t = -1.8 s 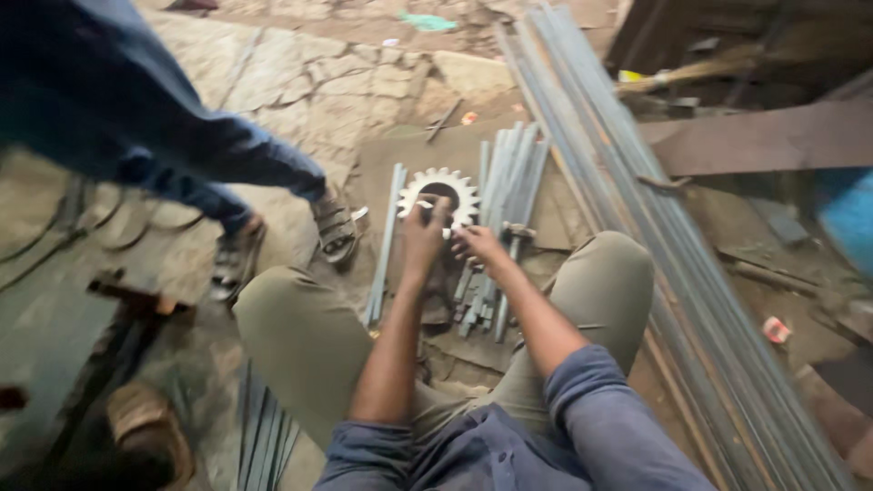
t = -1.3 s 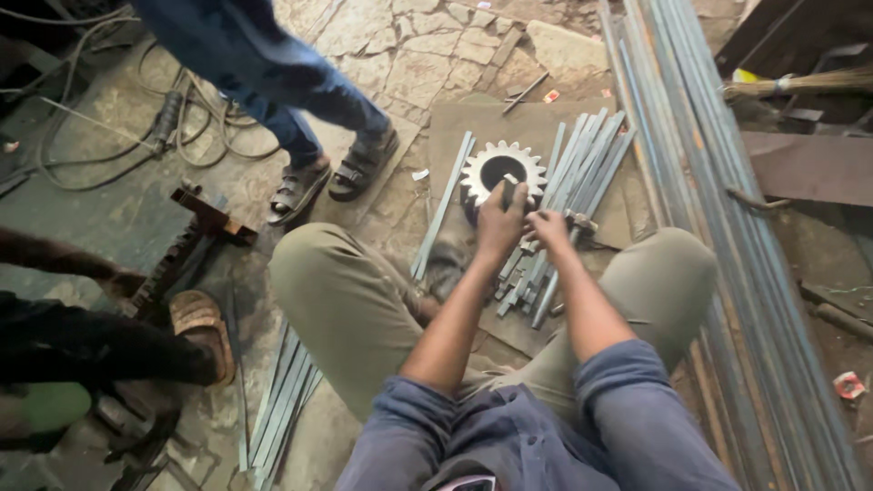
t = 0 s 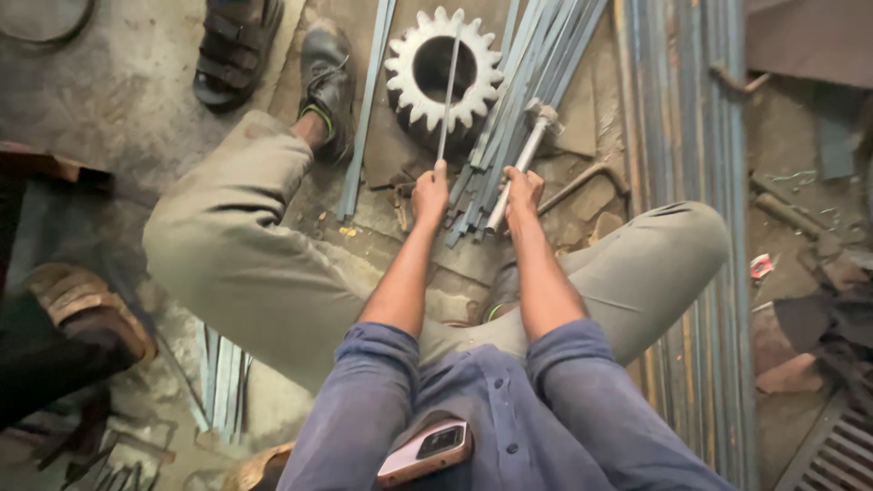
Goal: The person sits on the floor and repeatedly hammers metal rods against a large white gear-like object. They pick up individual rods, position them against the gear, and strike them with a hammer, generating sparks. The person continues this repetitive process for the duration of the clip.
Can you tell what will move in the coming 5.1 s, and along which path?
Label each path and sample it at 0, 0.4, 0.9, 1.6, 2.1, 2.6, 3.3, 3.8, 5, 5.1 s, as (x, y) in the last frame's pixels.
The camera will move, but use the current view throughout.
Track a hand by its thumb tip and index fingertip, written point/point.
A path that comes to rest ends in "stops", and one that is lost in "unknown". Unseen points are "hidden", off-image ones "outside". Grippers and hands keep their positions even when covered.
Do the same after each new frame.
metal-handled hammer: (521, 164) (574, 8) (507, 90) (520, 119) (529, 63) outside (530, 137) (522, 133) (640, 36) (625, 34)
flat steel strip: (449, 98) (452, 96) (446, 95) (464, 108) (419, 96) (437, 97) (454, 60) (465, 4) (451, 78) (452, 78)
left hand: (440, 162)/(442, 183) (439, 160)/(446, 185) (439, 152)/(439, 174) (459, 83)/(474, 97) (422, 146)/(434, 176) (433, 165)/(438, 185) (466, 128)/(476, 122) (455, 28)/(486, 28) (449, 173)/(443, 175) (448, 177)/(444, 177)
right hand: (507, 168)/(508, 172) (532, 76)/(549, 55) (508, 133)/(521, 124) (510, 147)/(515, 147) (523, 114)/(521, 124) (486, 33)/(489, 30) (523, 163)/(521, 166) (515, 168)/(515, 176) (602, 99)/(584, 80) (592, 86)/(575, 66)

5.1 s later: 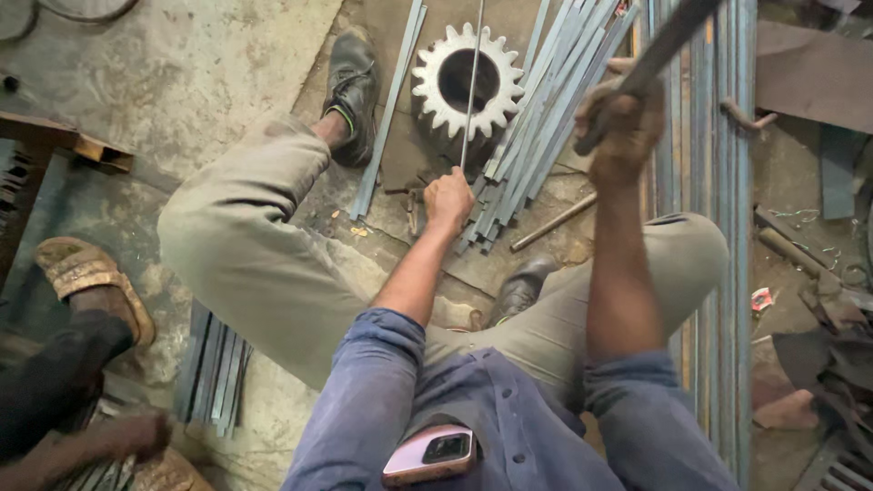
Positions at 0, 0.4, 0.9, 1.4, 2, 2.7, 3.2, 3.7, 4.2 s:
metal-handled hammer: (668, 44) (519, 125) (526, 151) (530, 136) (676, 69) (526, 19) (515, 99) (496, 134) (503, 155)
flat steel strip: (473, 82) (472, 74) (496, 25) (509, 28) (477, 64) (471, 75) (460, 94) (465, 78) (482, 102)
left hand: (460, 180)/(457, 181) (459, 183)/(451, 180) (494, 76)/(518, 90) (496, 33)/(522, 50) (461, 134)/(469, 154) (455, 170)/(446, 184) (444, 190)/(436, 203) (452, 158)/(447, 178) (464, 81)/(483, 112)
right hand: (626, 95)/(608, 75) (528, 182)/(538, 171) (521, 195)/(533, 185) (526, 172)/(540, 172) (627, 140)/(594, 134) (545, 74)/(532, 99) (527, 140)/(537, 137) (484, 175)/(489, 177) (482, 177)/(478, 180)

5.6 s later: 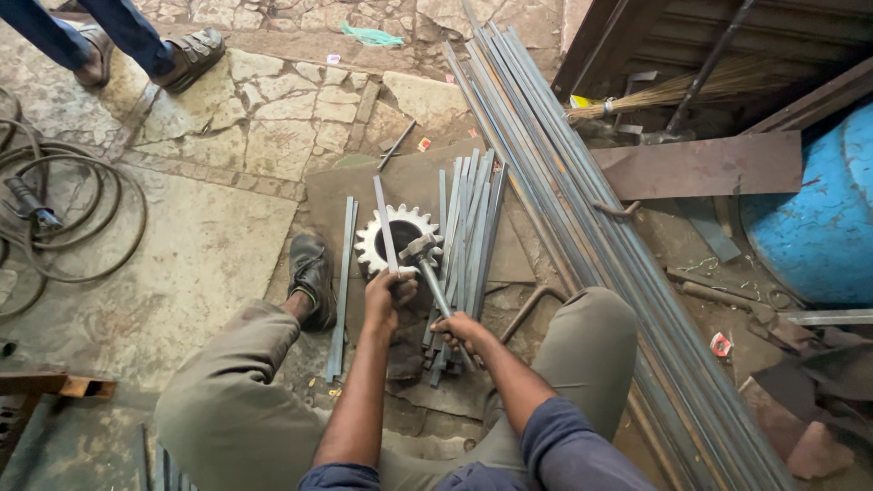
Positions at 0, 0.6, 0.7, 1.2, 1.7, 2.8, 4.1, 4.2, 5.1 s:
metal-handled hammer: (442, 300) (442, 304) (443, 305) (441, 303) (440, 302) (442, 301) (451, 300) (455, 287) (466, 254)
flat steel strip: (387, 232) (391, 227) (391, 227) (391, 225) (391, 228) (393, 228) (400, 265) (408, 274) (433, 298)
left hand: (397, 274)/(404, 271) (389, 265)/(408, 254) (391, 266)/(408, 253) (394, 265)/(412, 253) (394, 264)/(411, 253) (397, 264)/(414, 255) (414, 297)/(418, 300) (423, 324)/(425, 327) (426, 350)/(429, 358)
right hand: (431, 328)/(433, 330) (433, 329)/(434, 331) (433, 330)/(434, 331) (433, 330)/(435, 331) (432, 330)/(434, 331) (435, 331)/(437, 333) (447, 333)/(459, 334) (452, 324)/(465, 326) (465, 298)/(479, 292)

